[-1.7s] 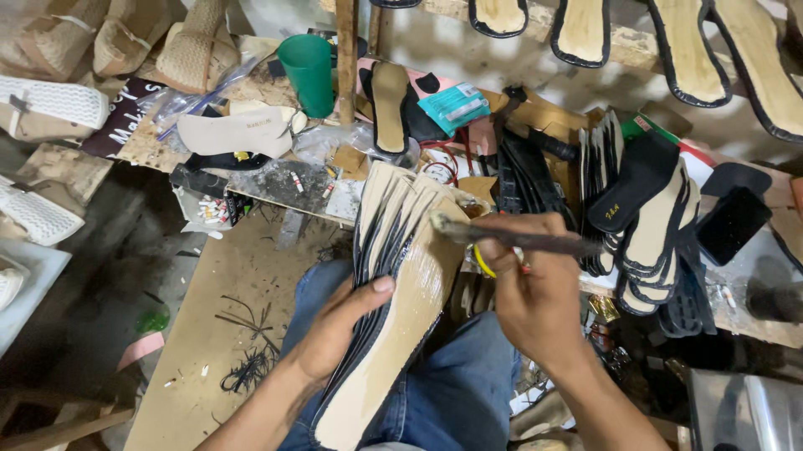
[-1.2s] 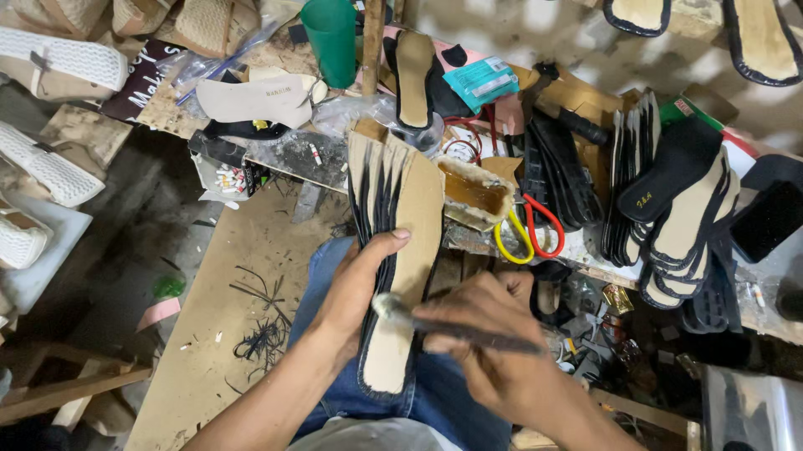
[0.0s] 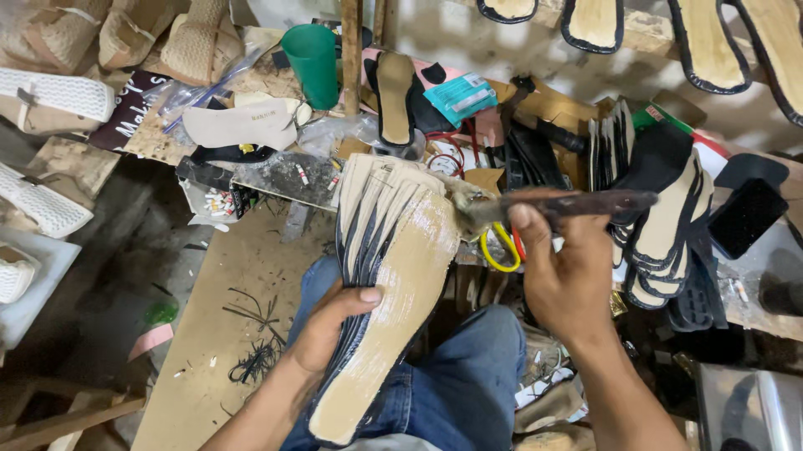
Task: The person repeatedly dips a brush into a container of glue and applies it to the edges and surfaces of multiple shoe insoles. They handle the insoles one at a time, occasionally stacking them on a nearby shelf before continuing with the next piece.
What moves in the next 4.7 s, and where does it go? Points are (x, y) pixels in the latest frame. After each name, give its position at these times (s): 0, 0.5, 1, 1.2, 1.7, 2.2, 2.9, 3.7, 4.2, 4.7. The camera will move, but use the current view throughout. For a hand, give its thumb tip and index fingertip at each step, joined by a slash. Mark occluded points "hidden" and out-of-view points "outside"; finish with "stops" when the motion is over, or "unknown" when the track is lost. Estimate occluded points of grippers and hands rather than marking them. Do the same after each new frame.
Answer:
glue brush with dark handle: (558, 205) (426, 359) (460, 356) (422, 399) (424, 277) (482, 104) (472, 206) (501, 247) (537, 250) (507, 260)
stack of beige black-edged insoles: (379, 288) (372, 271) (283, 238) (252, 233) (286, 229) (335, 276) (340, 263) (390, 281) (398, 271) (398, 285)
beige insole with black edge: (391, 313) (389, 283) (310, 244) (283, 235) (330, 226) (457, 80) (445, 101) stops
beige insole with black edge: hidden hidden hidden hidden hidden (353, 281) (359, 270) (403, 300) (419, 285) (416, 304)
left hand: (375, 295)/(402, 288) (374, 255)/(397, 253) (275, 230)/(311, 214) (242, 224)/(275, 207) (305, 227)/(317, 207) (333, 256)/(355, 245) (344, 266)/(367, 248) (391, 295)/(398, 274) (411, 309)/(403, 260) (403, 311)/(403, 269)
right hand: (519, 215)/(518, 207) (440, 377)/(397, 335) (449, 357)/(438, 336) (407, 419)/(402, 381) (387, 327)/(440, 232) (461, 132)/(497, 86) (460, 216)/(455, 204) (483, 259)/(485, 224) (514, 247)/(500, 233) (476, 268)/(467, 244)

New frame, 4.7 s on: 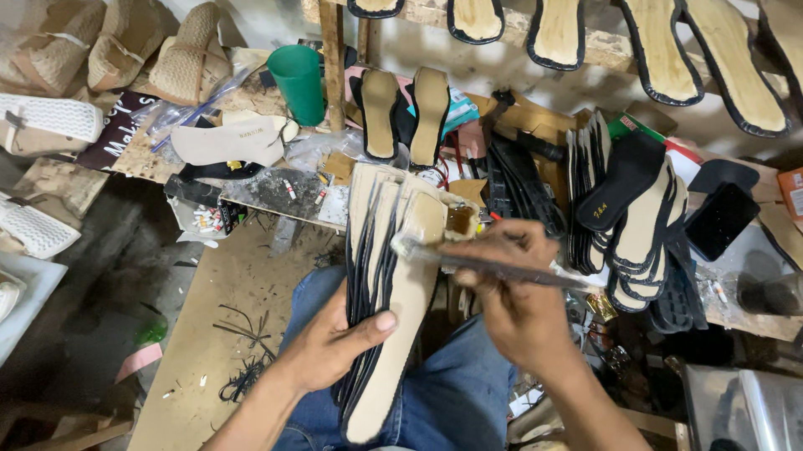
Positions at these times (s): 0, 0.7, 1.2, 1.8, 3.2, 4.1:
glue brush with dark handle: (489, 267) (424, 374) (441, 317) (499, 314) (497, 230) (472, 228)
stack of beige black-edged insoles: (386, 294) (357, 284) (368, 292) (345, 261) (363, 298) (305, 234)
beige insole with black edge: (404, 313) (373, 299) (381, 304) (364, 268) (378, 317) (387, 164)
left hand: (391, 321)/(391, 279) (360, 291)/(374, 272) (361, 287)/(378, 276) (349, 264)/(364, 243) (366, 325)/(380, 288) (333, 240)/(333, 213)
right hand: (460, 275)/(450, 252) (414, 359)/(410, 331) (420, 323)/(409, 301) (454, 322)/(439, 304) (454, 248)/(444, 230) (430, 265)/(480, 198)

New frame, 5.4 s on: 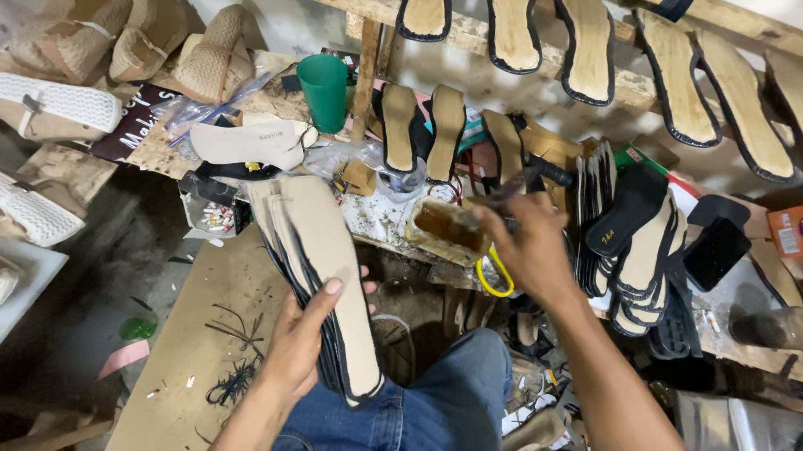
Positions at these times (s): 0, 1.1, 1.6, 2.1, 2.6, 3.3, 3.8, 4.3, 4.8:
glue brush with dark handle: (499, 197) (507, 282) (534, 278) (452, 380) (435, 391) (448, 362) (482, 360) (475, 328) (435, 393)
stack of beige black-edged insoles: (320, 286) (404, 269) (405, 295) (371, 293) (358, 293) (376, 301) (352, 263) (367, 282) (333, 274)
beige insole with black edge: (336, 282) (430, 275) (429, 310) (395, 304) (380, 299) (403, 303) (385, 266) (396, 296) (359, 276)
left hand: (336, 284)/(353, 267) (407, 329)/(399, 266) (410, 338)/(404, 279) (372, 305)/(381, 280) (354, 286)/(368, 275) (379, 286)/(391, 278) (357, 263)/(367, 242) (365, 301)/(378, 273) (330, 270)/(349, 251)
right hand: (475, 222)/(488, 218) (503, 278)/(471, 274) (492, 273)/(491, 250) (439, 388)/(419, 362) (424, 392)/(407, 363) (438, 367)/(415, 345) (458, 360)/(454, 333) (458, 344)/(451, 332) (420, 390)/(399, 361)

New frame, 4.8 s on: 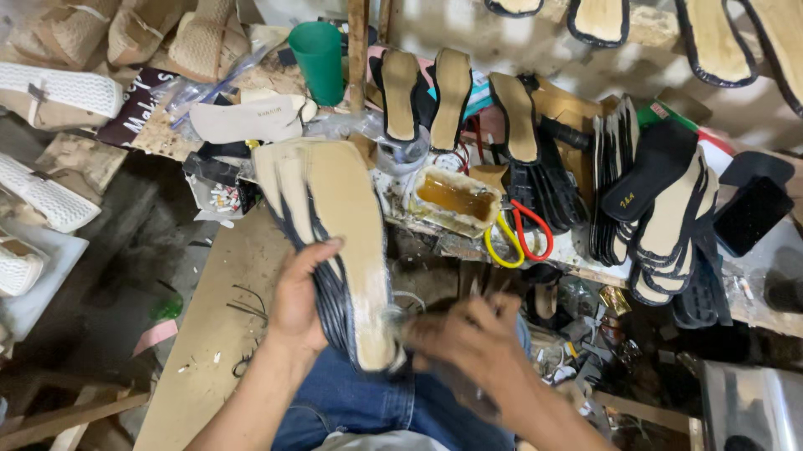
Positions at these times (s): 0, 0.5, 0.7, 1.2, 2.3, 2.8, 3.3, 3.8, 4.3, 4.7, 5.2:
glue brush with dark handle: (442, 366) (439, 299) (474, 277) (610, 136) (553, 205) (494, 265) (547, 231) (478, 294) (463, 307) (497, 223) (451, 350)
stack of beige black-edged insoles: (336, 251) (327, 237) (347, 232) (343, 265) (362, 267) (381, 261) (411, 276) (401, 286) (380, 277) (388, 281) (363, 270)
beige insole with black edge: (358, 251) (365, 232) (384, 216) (569, 121) (564, 129) stops
beige insole with black edge: hidden hidden hidden (359, 264) (377, 272) (399, 277) (426, 291) (417, 298) (398, 291) (406, 296) (380, 269)
left hand: (333, 246)/(352, 227) (359, 243)/(348, 219) (371, 237)/(360, 212) (346, 253)/(366, 233) (368, 284)/(380, 255) (391, 298)/(399, 262) (414, 327)/(417, 269) (377, 266)/(416, 268) (366, 272)/(384, 257) (378, 277)/(398, 269) (355, 241)/(382, 237)
right hand: (427, 363)/(403, 335) (400, 339)/(455, 254) (433, 311)/(482, 237) (567, 158)/(612, 133) (524, 215)/(523, 236) (476, 254)/(478, 237) (510, 226)/(505, 207) (459, 293)/(438, 275) (450, 299)/(435, 273) (470, 232)/(458, 219) (427, 364)/(412, 339)

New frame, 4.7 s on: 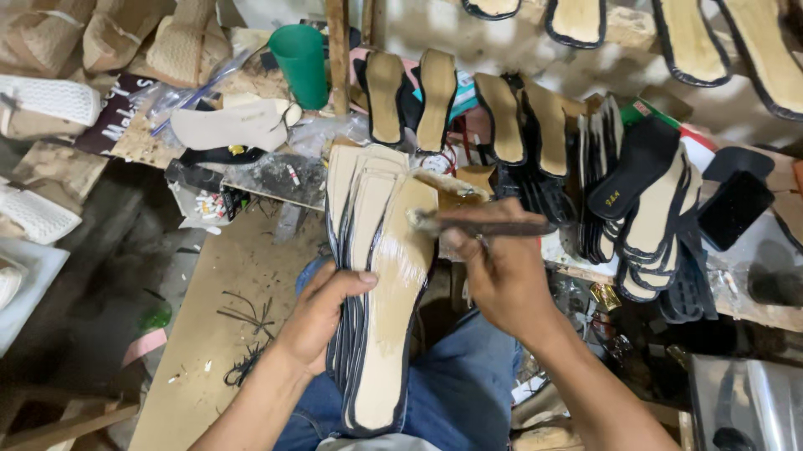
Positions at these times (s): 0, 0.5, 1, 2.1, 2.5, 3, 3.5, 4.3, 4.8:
glue brush with dark handle: (483, 225) (440, 354) (446, 368) (520, 226) (464, 258) (467, 355) (450, 303) (595, 201) (467, 185)
stack of beige black-edged insoles: (376, 286) (352, 275) (314, 245) (367, 271) (378, 275) (293, 250) (316, 232) (305, 285) (347, 288)
beige insole with black edge: (395, 301) (364, 273) (337, 244) (396, 303) (405, 301) (325, 250) (367, 229) (608, 144) (608, 144)
left hand: (366, 282)/(387, 273) (343, 246)/(370, 241) (307, 232)/(327, 211) (368, 301)/(382, 264) (388, 291)/(396, 265) (286, 236)/(302, 223) (315, 226)/(333, 204) (313, 261)/(342, 256) (343, 284)/(364, 271)
right hand: (457, 235)/(444, 222) (417, 369)/(401, 344) (415, 347)/(405, 319) (481, 233)/(475, 221) (446, 263)/(429, 242) (441, 359)/(421, 324) (410, 335)/(456, 255) (569, 200)/(596, 171) (456, 188)/(461, 179)

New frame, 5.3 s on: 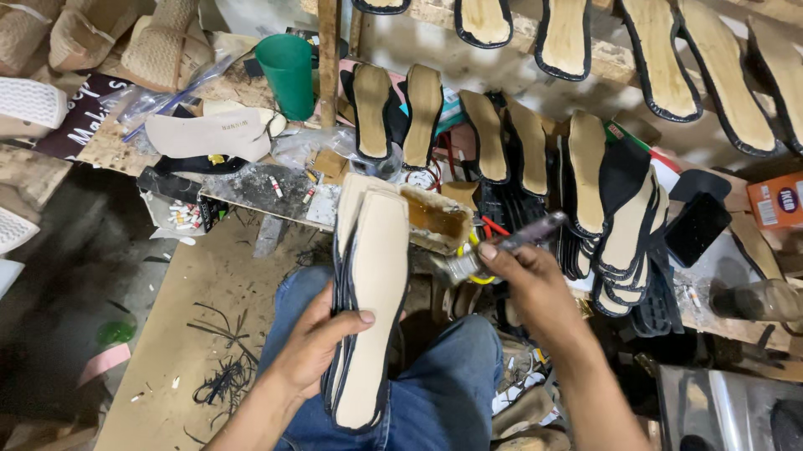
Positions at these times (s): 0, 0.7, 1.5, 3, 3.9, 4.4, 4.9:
glue brush with dark handle: (504, 247) (490, 273) (420, 371) (419, 419) (399, 412) (398, 438) (527, 251)
stack of beige black-edged insoles: (368, 301) (387, 283) (355, 296) (323, 266) (287, 257) (289, 250) (371, 305)
left hand: (367, 320)/(377, 271) (388, 333)/(376, 261) (343, 304)/(355, 273) (314, 253)/(313, 225) (286, 253)/(281, 222) (292, 262)/(279, 221) (359, 329)/(368, 269)
right hand: (486, 250)/(475, 247) (477, 263)/(455, 262) (406, 386)/(393, 364) (401, 440)/(388, 415) (377, 411)/(374, 380) (398, 444)/(373, 424) (479, 246)/(473, 227)

